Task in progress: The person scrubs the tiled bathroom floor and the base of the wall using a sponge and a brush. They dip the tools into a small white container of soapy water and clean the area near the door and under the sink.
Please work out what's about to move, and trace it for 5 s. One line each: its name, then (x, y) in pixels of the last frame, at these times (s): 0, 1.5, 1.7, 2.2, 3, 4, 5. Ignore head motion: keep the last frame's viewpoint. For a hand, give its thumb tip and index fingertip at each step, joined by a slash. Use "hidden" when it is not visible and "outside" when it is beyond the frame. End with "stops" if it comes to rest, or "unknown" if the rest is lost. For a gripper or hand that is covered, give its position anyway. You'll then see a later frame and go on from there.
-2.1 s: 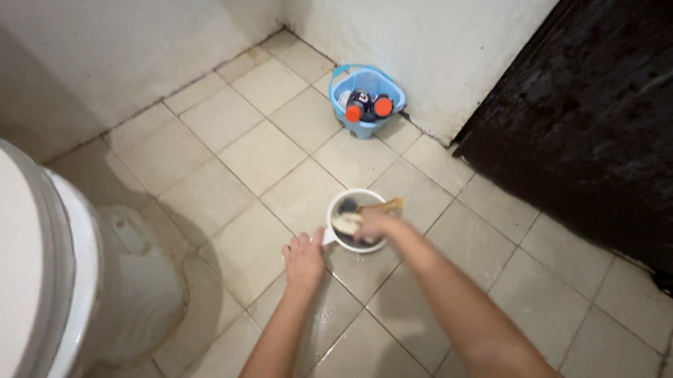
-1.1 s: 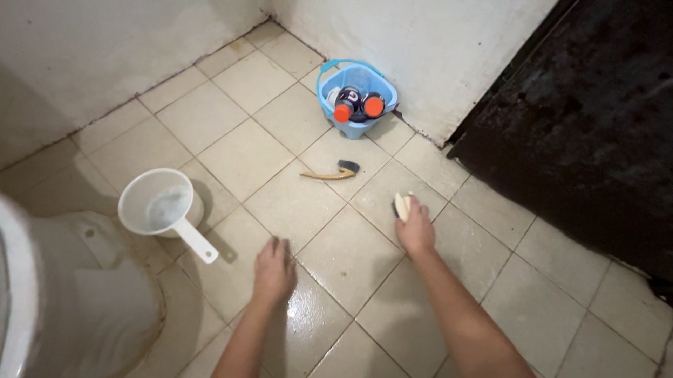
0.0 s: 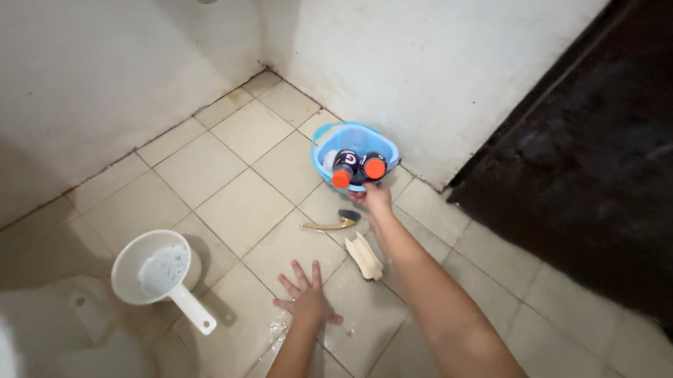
blue basket holding bottles: (355, 158) outside outside outside outside hidden hidden
cream block scrub brush: (364, 256) (364, 256) (364, 256) (363, 249) (358, 251) (299, 230) (414, 185)
wooden-handled brush with dark bristles: (335, 224) (335, 224) (335, 224) (335, 224) (274, 241) (263, 250) (263, 250)
left hand: (339, 324)/(314, 261) outside outside (320, 276)/(318, 250) (286, 282)/(279, 250) (317, 288)/(253, 267) (315, 284)/(254, 261)
right hand: (362, 181)/(361, 181) outside (66, 313)/(73, 306) (364, 271)/(360, 246) (346, 254)/(350, 254) (310, 240)/(292, 228) (410, 194)/(406, 178)

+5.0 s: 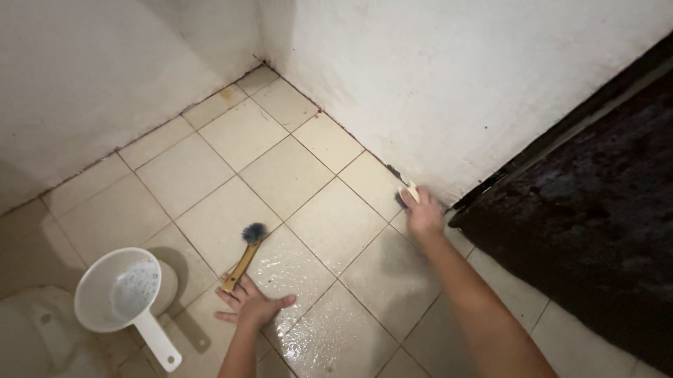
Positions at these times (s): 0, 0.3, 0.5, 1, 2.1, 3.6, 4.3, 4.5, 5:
cream block scrub brush: (408, 195) (417, 199) (404, 184) (331, 231) (270, 269) (301, 290) (306, 281) (298, 284) (264, 288)
wooden-handled brush with dark bristles: (244, 258) (244, 258) (244, 258) (244, 258) (244, 258) (232, 252) (330, 253) (359, 241) (429, 208)
left hand: (296, 299)/(234, 272) (295, 298)/(235, 272) (297, 298)/(237, 272) (296, 312)/(241, 271) (295, 317)/(242, 272) (238, 281)/(238, 273) (310, 296)/(298, 281) (293, 299)/(286, 291) (338, 319)/(301, 270)
right hand: (402, 207)/(399, 189) (416, 214)/(408, 196) (399, 198)/(394, 182) (336, 238)/(329, 223) (286, 275)/(269, 265) (312, 298)/(313, 260) (329, 250)/(324, 255) (361, 250)/(364, 251) (430, 220)/(436, 221)

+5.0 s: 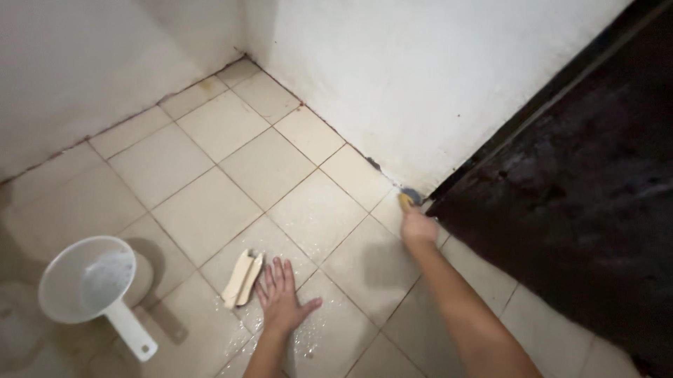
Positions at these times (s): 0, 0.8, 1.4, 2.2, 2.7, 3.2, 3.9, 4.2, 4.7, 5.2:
wooden-handled brush with dark bristles: (407, 204) (420, 190) (416, 194) (417, 202) (412, 209) (409, 175) (399, 196) (370, 163) (368, 167) (373, 176)
left hand: (319, 307)/(283, 260) (323, 311)/(283, 256) (323, 311)/(282, 255) (374, 303)/(338, 245) (375, 299)/(339, 241) (379, 297)/(341, 239) (379, 296)/(341, 237) (378, 297)/(340, 237) (378, 295)/(343, 235) (379, 293)/(345, 233)
right hand: (408, 214)/(414, 216) (420, 204)/(425, 209) (417, 207)/(423, 212) (418, 218)/(421, 220) (415, 219)/(420, 220) (411, 194)/(416, 197) (399, 202)/(403, 205) (375, 176)/(380, 180) (372, 179)/(377, 184) (375, 186)/(380, 189)

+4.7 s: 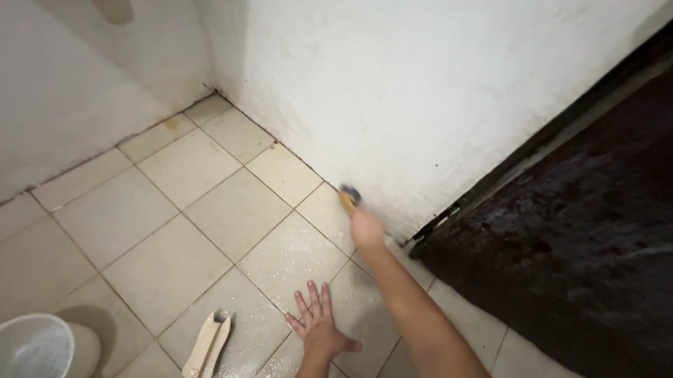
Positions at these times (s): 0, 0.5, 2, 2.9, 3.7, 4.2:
wooden-handled brush with dark bristles: (348, 202) (354, 211) (342, 202) (332, 193) (350, 207) (358, 209)
right hand: (352, 215)/(358, 220) (356, 223)/(362, 226) (341, 208)/(348, 211) (328, 199)/(334, 207) (354, 220)/(356, 221) (362, 222)/(366, 225)

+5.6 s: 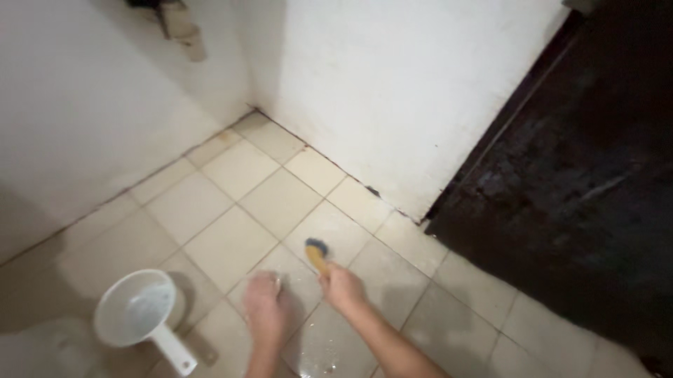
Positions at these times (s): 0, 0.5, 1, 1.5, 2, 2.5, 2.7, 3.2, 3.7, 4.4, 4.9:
white plastic water dipper: (139, 308) (143, 306) (237, 267) (318, 230) (325, 226) (326, 220) (321, 219) (312, 210) stops
wooden-handled brush with dark bristles: (317, 257) (274, 268) (355, 200) (368, 200) (330, 230) (317, 226) (321, 223) (389, 85) (386, 87) (378, 139) (379, 111)
left hand: (283, 295)/(273, 278) (179, 319)/(173, 308) (257, 290)/(260, 277) (327, 253)/(332, 250) (333, 250)/(329, 252) (336, 250)/(329, 245) (328, 246)/(325, 236) (319, 237)/(315, 225) (316, 238)/(316, 233) (321, 236)/(320, 228) (325, 236)/(319, 231)
right hand: (324, 276)/(329, 272) (288, 287)/(289, 273) (371, 217)/(371, 204) (377, 213)/(378, 202) (333, 230)/(336, 232) (315, 225)/(326, 226) (321, 219)/(333, 221) (392, 104)/(395, 109) (387, 110)/(392, 119) (378, 150)/(384, 157) (379, 125)/(384, 136)

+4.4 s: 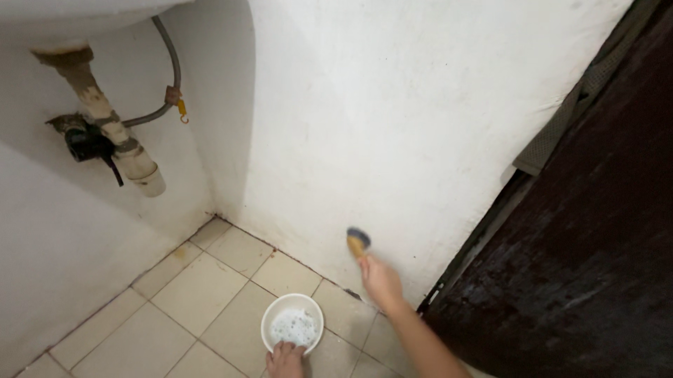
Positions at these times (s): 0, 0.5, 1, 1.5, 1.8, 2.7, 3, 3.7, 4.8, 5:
white plastic water dipper: (292, 323) (292, 324) (290, 322) (297, 325) (291, 321) (281, 311) (283, 311) (281, 296) stops
wooden-handled brush with dark bristles: (357, 245) (356, 218) (356, 187) (351, 201) (338, 252) (284, 315) (280, 318) (303, 144) (303, 133) (304, 190)
left hand: (307, 354)/(304, 343) (312, 353)/(304, 345) (302, 355)/(303, 343) (309, 355)/(298, 343) (311, 348)/(281, 324) (298, 338)/(264, 321) (300, 336)/(262, 317) (288, 325)/(261, 311) (290, 325)/(260, 308) (291, 324)/(261, 305)
right hand: (360, 257)/(367, 263) (358, 234)/(364, 242) (358, 212)/(363, 219) (352, 224)/(358, 231) (339, 258)/(346, 265) (289, 320)/(297, 319) (277, 321)/(290, 316) (307, 169)/(313, 172) (303, 157)/(308, 165) (305, 197)/(312, 202)

